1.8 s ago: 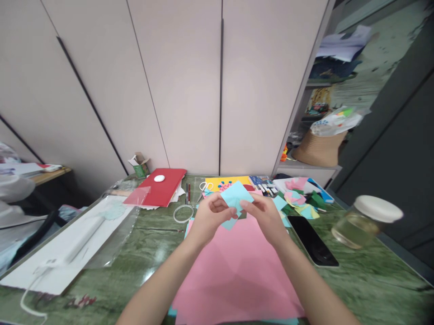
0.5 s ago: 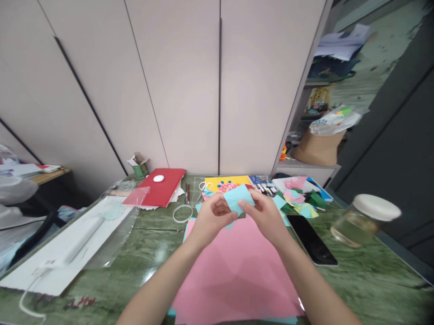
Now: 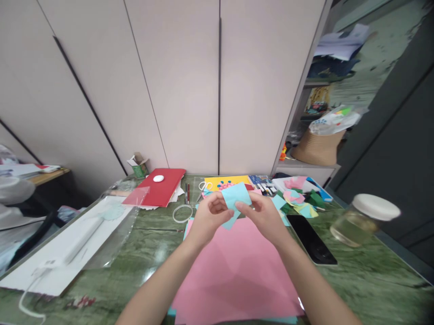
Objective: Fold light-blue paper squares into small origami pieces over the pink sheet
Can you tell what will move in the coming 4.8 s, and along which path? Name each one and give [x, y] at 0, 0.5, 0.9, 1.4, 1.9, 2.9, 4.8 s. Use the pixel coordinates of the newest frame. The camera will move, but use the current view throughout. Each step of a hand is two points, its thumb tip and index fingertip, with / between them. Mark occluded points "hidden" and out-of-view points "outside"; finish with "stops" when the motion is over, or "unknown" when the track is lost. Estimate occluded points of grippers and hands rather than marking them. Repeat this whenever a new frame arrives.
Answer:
small light-blue paper square: [237, 196] [236, 196] [236, 196] [244, 200] [238, 197] [241, 206] hidden
left hand: [235, 212]/[233, 202] [232, 209]/[229, 201] [232, 208]/[229, 201] [240, 214]/[233, 209] [236, 209]/[230, 206] [236, 212]/[231, 214] [220, 209]/[217, 206]

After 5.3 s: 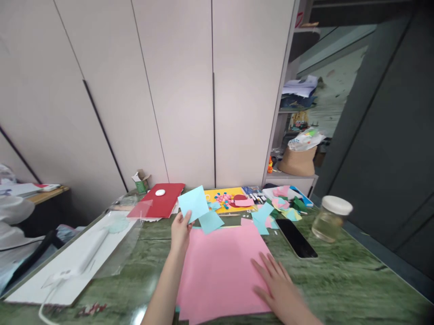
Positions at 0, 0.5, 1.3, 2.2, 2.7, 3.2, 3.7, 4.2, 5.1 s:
large light-blue paper square: [193, 204] [233, 208] [236, 225] [242, 224] [248, 219] [249, 219] [248, 219] [251, 235] [239, 235]
left hand: [191, 210]/[192, 210] [228, 215]/[224, 212] [238, 233]/[240, 228] [243, 236]/[240, 229] [239, 236]/[236, 231] [238, 235]/[235, 232] [234, 238]/[236, 232] [234, 225]/[244, 229] [231, 224]/[247, 231]
right hand: [257, 284]/[252, 260] [255, 240]/[251, 220] [246, 224]/[244, 214] [250, 224]/[256, 233] [264, 216]/[266, 222] [266, 215]/[268, 218] [266, 215]/[268, 219] [257, 218]/[254, 223] [255, 220]/[256, 229]

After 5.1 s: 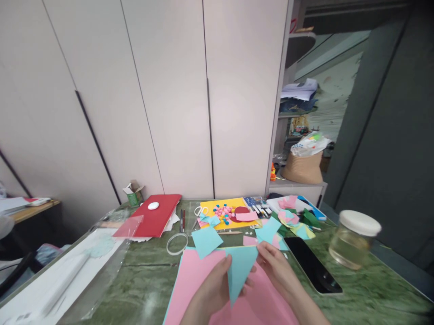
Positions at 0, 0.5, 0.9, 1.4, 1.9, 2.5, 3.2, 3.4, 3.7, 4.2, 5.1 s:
large light-blue paper square: [239, 266] [245, 268] [239, 260] [238, 254] [239, 273] [237, 274] [240, 281] [239, 266] [245, 264] [244, 262] [245, 259]
left hand: [230, 251]/[250, 260] [236, 263]/[237, 255] [229, 250]/[233, 248] [223, 247]/[228, 245] [229, 259]/[229, 246] [230, 257]/[230, 245] [234, 260]/[234, 251] [237, 260]/[239, 252] [237, 258]/[241, 256] [241, 261]/[238, 264] [236, 257]/[235, 271]
right hand: [259, 244]/[261, 256] [251, 252]/[244, 245] [249, 254]/[245, 248] [246, 259]/[243, 256] [249, 267]/[247, 271] [258, 276]/[253, 277] [254, 290]/[253, 286] [252, 264]/[254, 269] [252, 255]/[254, 255] [247, 262]/[243, 247] [246, 259]/[246, 261]

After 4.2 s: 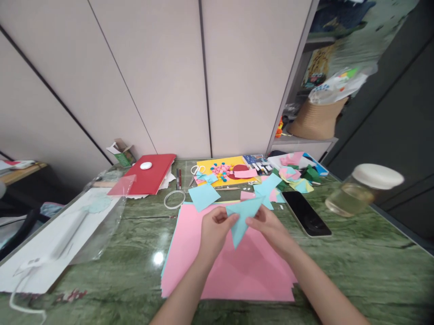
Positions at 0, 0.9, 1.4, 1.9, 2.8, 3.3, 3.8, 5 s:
large light-blue paper square: [242, 217] [243, 214] [243, 218] [246, 217] [248, 210] stops
left hand: [239, 216]/[235, 219] [234, 212]/[231, 225] [234, 213]/[226, 227] [237, 218]/[241, 216] [241, 225]/[238, 206] stops
right hand: [246, 218]/[241, 203] [245, 214]/[244, 216] [250, 211]/[250, 213] [252, 209]/[250, 210] [250, 214]/[248, 214] [250, 214]/[248, 214] [250, 214]/[247, 213] [252, 211]/[251, 215]

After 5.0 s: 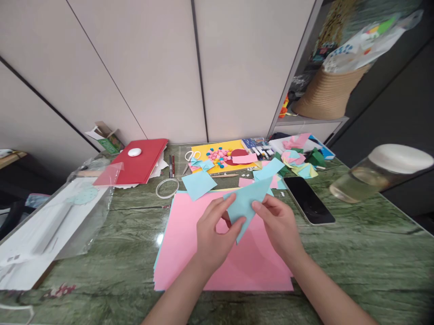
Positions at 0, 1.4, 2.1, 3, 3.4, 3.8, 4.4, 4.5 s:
large light-blue paper square: [245, 204] [251, 209] [254, 208] [258, 208] [250, 201] stops
left hand: [240, 220]/[235, 196] [243, 223]/[239, 199] [248, 227]/[244, 200] [251, 230]/[246, 197] [247, 223]/[236, 191] [246, 222]/[235, 191] [244, 222]/[242, 196] [244, 222]/[242, 195]
right hand: [253, 204]/[251, 208] [274, 194]/[271, 205] [280, 189]/[276, 196] [287, 185]/[278, 198] [255, 199]/[264, 216] [251, 203]/[260, 218] [250, 204]/[257, 217] [251, 204]/[255, 213]

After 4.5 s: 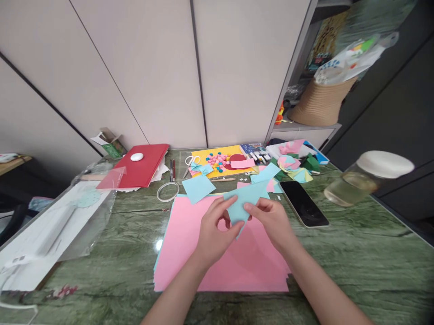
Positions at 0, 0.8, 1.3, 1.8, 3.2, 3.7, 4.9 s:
large light-blue paper square: [243, 202] [240, 207] [237, 202] [237, 200] [230, 194] [229, 194] [226, 192]
left hand: [239, 223]/[237, 197] [231, 212]/[231, 199] [231, 213]/[227, 193] [233, 215]/[225, 189] [234, 217]/[220, 184] [235, 216]/[219, 184] [232, 212]/[215, 185]
right hand: [245, 205]/[249, 215] [242, 209]/[249, 220] [242, 206]/[248, 221] [241, 207]/[249, 221] [238, 214]/[241, 225] [236, 216]/[240, 227] [233, 220]/[241, 229]

